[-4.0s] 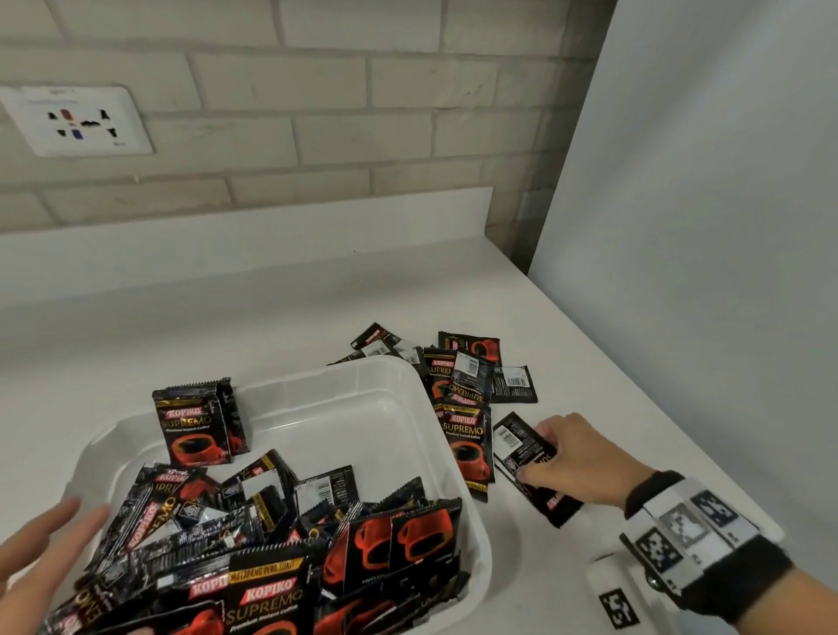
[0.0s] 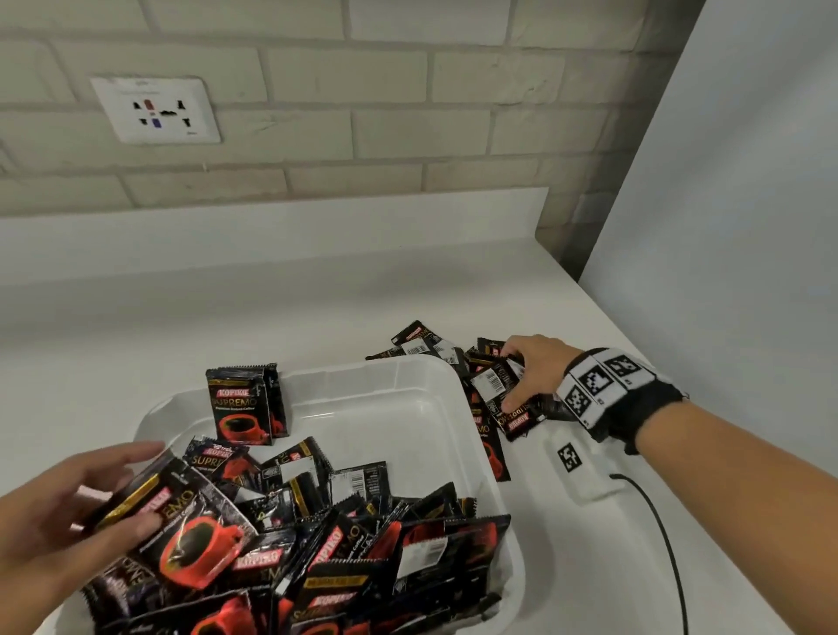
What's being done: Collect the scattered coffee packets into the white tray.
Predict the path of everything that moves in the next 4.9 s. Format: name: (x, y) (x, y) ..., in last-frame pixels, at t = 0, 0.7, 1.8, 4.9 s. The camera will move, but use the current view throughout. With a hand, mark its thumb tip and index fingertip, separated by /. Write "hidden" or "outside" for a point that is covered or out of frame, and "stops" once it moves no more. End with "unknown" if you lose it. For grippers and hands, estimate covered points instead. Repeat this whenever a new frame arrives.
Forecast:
bunch of black coffee packets: (505, 390) (505, 327) (271, 381) hidden
left hand: (105, 574)/(110, 490) (159, 564)/(165, 533) (195, 441)/(197, 384) unknown
right hand: (500, 409)/(499, 357) (505, 360)/(502, 303) (297, 467)/(284, 404) (520, 362)/(526, 304)

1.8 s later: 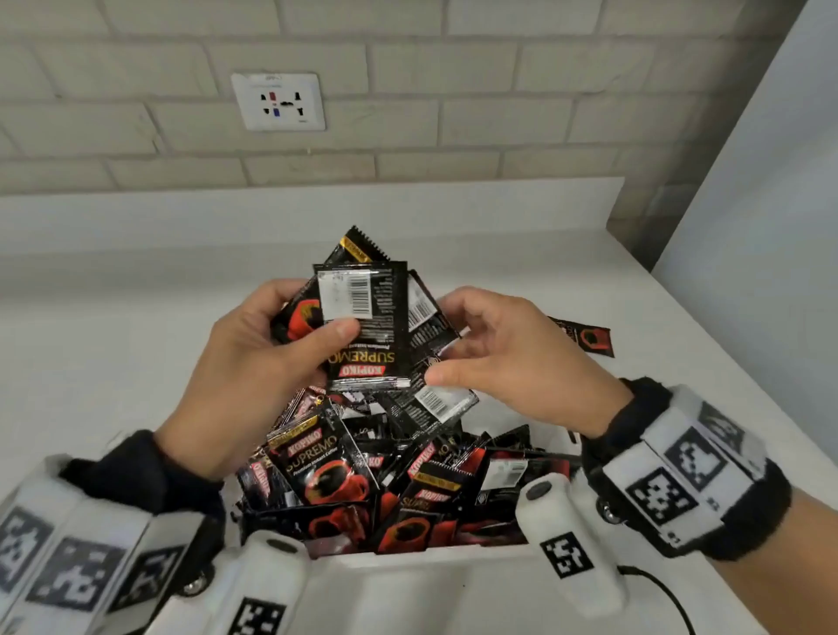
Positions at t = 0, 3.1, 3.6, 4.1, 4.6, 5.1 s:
bunch of black and red coffee packets: hidden (562, 331) (556, 325) (553, 311) (466, 288) (435, 419)
right hand: (412, 378)/(411, 321) (587, 343)/(596, 289) (565, 326)/(566, 321) (555, 318)/(557, 298) (461, 317)/(468, 287) (449, 419)/(456, 403)

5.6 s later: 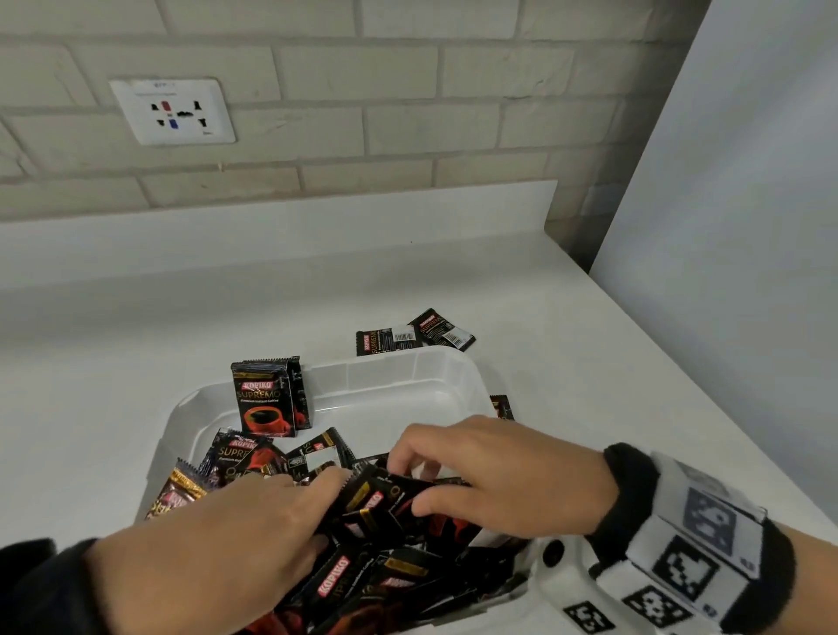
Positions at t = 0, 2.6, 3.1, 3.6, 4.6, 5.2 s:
small bunch of black coffee packets: (414, 335) hidden (415, 335) (444, 243) (411, 501) hidden

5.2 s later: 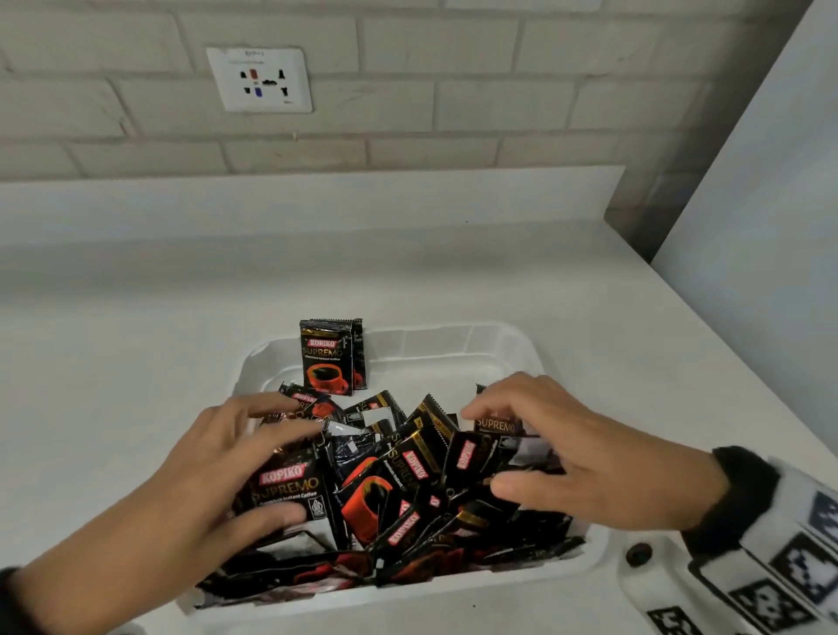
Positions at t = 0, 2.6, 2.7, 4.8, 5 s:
small aligned stack of black coffee packets: (333, 355) (334, 358) (335, 357) (474, 332) (474, 332)
right hand: (493, 484)/(451, 425) (314, 340)/(316, 312) (321, 336)/(321, 315) (484, 359)/(469, 329) (524, 550)/(464, 448)

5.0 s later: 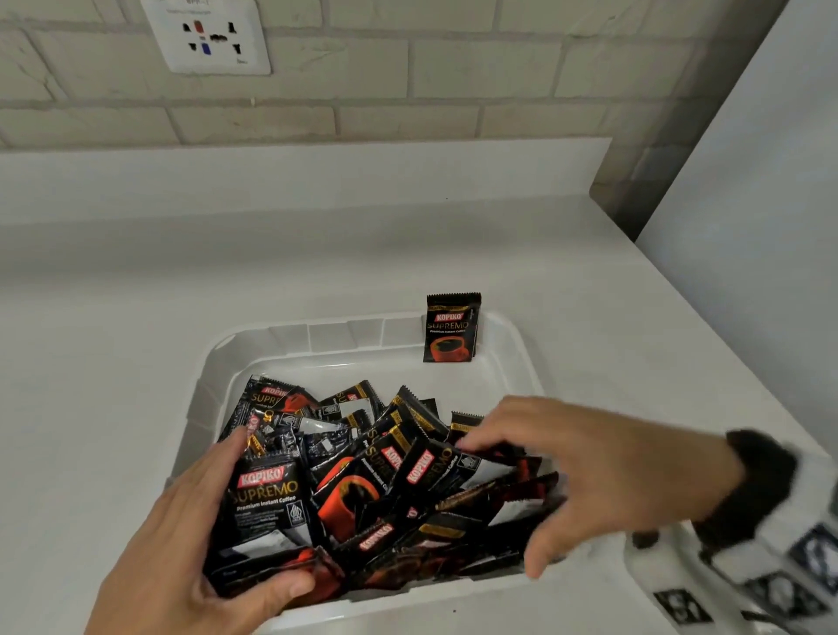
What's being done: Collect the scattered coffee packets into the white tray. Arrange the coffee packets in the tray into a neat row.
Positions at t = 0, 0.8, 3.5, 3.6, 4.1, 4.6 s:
handful of Kopiko coffee packets: hidden (508, 405) hidden hidden (460, 334) (549, 219)
single black Kopiko packet: hidden hidden hidden hidden (336, 288) (289, 169)
left hand: (208, 498)/(198, 484) outside/(276, 421) unknown
right hand: (506, 568)/(441, 455) (525, 404)/(518, 369) unknown

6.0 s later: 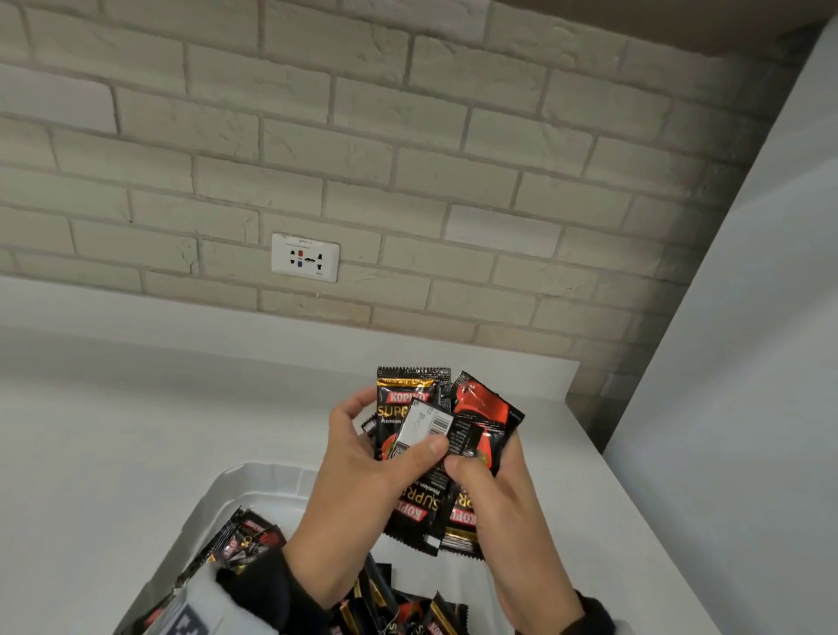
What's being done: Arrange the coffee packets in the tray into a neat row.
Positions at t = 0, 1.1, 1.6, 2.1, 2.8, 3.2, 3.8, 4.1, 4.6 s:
handful of Kopiko coffee packets: (436, 456) (391, 484) (356, 500) (379, 543) (376, 501) (369, 490) (357, 474) (368, 474) (367, 487)
black Kopiko packet with red cup: hidden (405, 514) (412, 535) (475, 493) (401, 492) (413, 482) (394, 471) (413, 455) (403, 476)
left hand: (447, 456)/(399, 388) (430, 484)/(417, 444) (380, 478)/(421, 488) (396, 520)/(412, 511) (387, 435)/(424, 457) (404, 465)/(411, 457) (387, 475)/(398, 443) (374, 463)/(398, 440) (384, 468)/(400, 455)
right hand: (437, 457)/(445, 408) (390, 520)/(421, 458) (404, 553)/(393, 506) (472, 509)/(469, 513) (449, 492)/(398, 502) (391, 492)/(418, 464) (383, 484)/(386, 434) (395, 458)/(389, 430) (378, 472)/(391, 423)

